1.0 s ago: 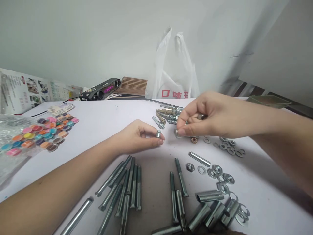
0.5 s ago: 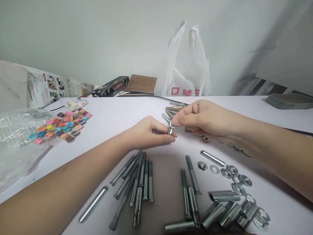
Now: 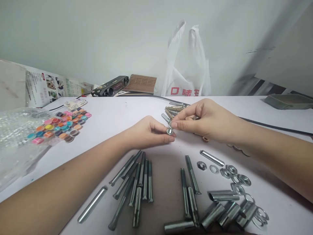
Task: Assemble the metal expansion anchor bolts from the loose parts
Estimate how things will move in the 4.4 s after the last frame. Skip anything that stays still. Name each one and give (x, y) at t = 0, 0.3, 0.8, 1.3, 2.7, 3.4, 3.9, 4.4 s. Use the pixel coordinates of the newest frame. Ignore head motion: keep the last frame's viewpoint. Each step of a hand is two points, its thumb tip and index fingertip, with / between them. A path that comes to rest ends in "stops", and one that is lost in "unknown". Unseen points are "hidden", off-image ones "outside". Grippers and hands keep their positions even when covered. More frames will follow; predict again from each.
silver anchor bolt with sleeve: (170, 131) (169, 132) (170, 131) hidden (169, 131) (169, 133) (168, 131) (190, 107)
silver hex nut: hidden hidden (171, 124) (170, 131) (169, 129) (169, 132) (168, 129) (191, 99)
right hand: (173, 128)/(172, 129) (173, 130)/(172, 133) (183, 123)/(177, 124) (168, 124)/(172, 130) (180, 125)/(182, 133) (188, 121)/(180, 135) (171, 134)/(169, 132) (191, 96)/(189, 103)

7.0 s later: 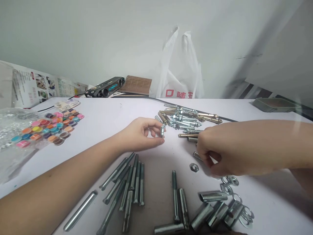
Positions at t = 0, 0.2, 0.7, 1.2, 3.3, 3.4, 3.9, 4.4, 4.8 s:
slotted steel sleeve: (199, 157) (199, 157) (199, 157) (199, 157) (196, 158) (185, 141) (171, 124) (163, 134) (163, 132)
left hand: (165, 141)/(164, 135) (165, 142)/(164, 137) (166, 140)/(163, 140) (165, 140)/(163, 140) (163, 142)/(163, 143) (163, 143)/(163, 143) (162, 142)/(163, 144) (163, 144)/(166, 141) (167, 142)/(166, 139)
right hand: (220, 164)/(223, 165) (232, 176)/(226, 175) (231, 172)/(225, 172) (238, 176)/(233, 180) (201, 156)/(210, 155) (192, 149)/(199, 150) (170, 130)/(168, 130) (172, 130)/(174, 130) (173, 140)/(178, 142)

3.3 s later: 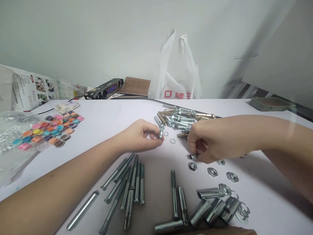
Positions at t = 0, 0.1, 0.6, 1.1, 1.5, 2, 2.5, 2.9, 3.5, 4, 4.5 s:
slotted steel sleeve: (195, 157) (183, 140) (169, 124) (162, 134) stops
silver flat washer: (173, 141) (173, 141) (173, 141) (173, 141) (171, 137) (164, 132) (161, 134) stops
small spring washer: hidden hidden hidden hidden hidden hidden hidden (206, 133) (167, 127) (162, 133) (162, 133)
silver hex nut: (193, 166) (193, 166) (193, 166) (193, 166) (193, 166) (193, 166) (193, 166) (193, 166) (193, 166) (193, 166) (173, 142)
right hand: (199, 155)/(207, 154) (190, 149)/(197, 149) (168, 131)/(167, 131) (171, 131)/(172, 131) (172, 140)/(177, 142) (159, 130)/(176, 135) (214, 141)/(228, 133) (209, 135)/(222, 132) (171, 127)/(189, 134) (176, 150)/(192, 146) (178, 147)/(183, 148)

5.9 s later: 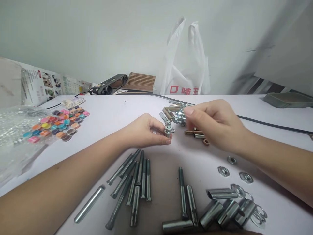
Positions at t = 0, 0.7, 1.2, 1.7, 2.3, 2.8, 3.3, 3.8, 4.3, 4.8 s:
steel bolt with flared end: (168, 131) (167, 132) (168, 132) (173, 124) (203, 105) hidden hidden hidden hidden hidden
slotted steel sleeve: (168, 133) (167, 134) (168, 135) (173, 127) (204, 107) hidden hidden hidden hidden hidden
silver hex nut: (168, 127) (167, 129) (168, 129) (174, 120) (203, 96) hidden hidden hidden hidden hidden
steel bolt with flared end: (182, 193) (182, 193) (182, 193) (182, 193) (182, 193) (182, 193) (182, 193) (182, 193) (185, 189) (167, 125)
left hand: (172, 143)/(171, 140) (171, 144)/(168, 140) (171, 144)/(168, 140) (171, 131)/(173, 128) (166, 118)/(161, 131) (167, 118)/(162, 132) (167, 117)/(162, 131) (162, 118)/(155, 132) (159, 122)/(148, 131) (176, 132)/(174, 131)
right hand: (181, 112)/(193, 134) (203, 91)/(207, 138) (189, 105)/(195, 136) (176, 126)/(172, 125) (198, 95)/(203, 100) (193, 103)/(191, 107) (197, 100)/(197, 105) (169, 156)/(174, 157) (180, 167)/(197, 176) (187, 143)/(178, 141)

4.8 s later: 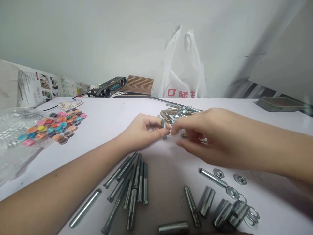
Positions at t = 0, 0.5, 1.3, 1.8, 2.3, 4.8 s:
slotted steel sleeve: (192, 206) (175, 176) (168, 129) (167, 130) stops
small silver washer: (212, 142) (212, 142) (212, 142) (212, 142) (207, 133) (167, 130)
right hand: (182, 146)/(174, 144) (187, 167)/(181, 167) (180, 125)/(183, 128) (217, 137)/(226, 137) (197, 122)/(209, 121) unknown

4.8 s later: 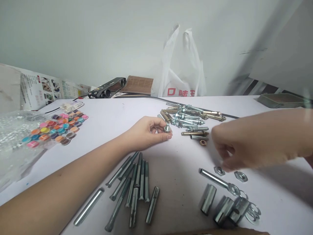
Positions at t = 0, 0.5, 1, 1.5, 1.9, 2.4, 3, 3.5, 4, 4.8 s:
silver hex nut: (220, 171) (193, 145) (170, 123) (168, 124) (167, 125) (167, 129) (167, 129) (168, 129) (167, 129) (173, 126)

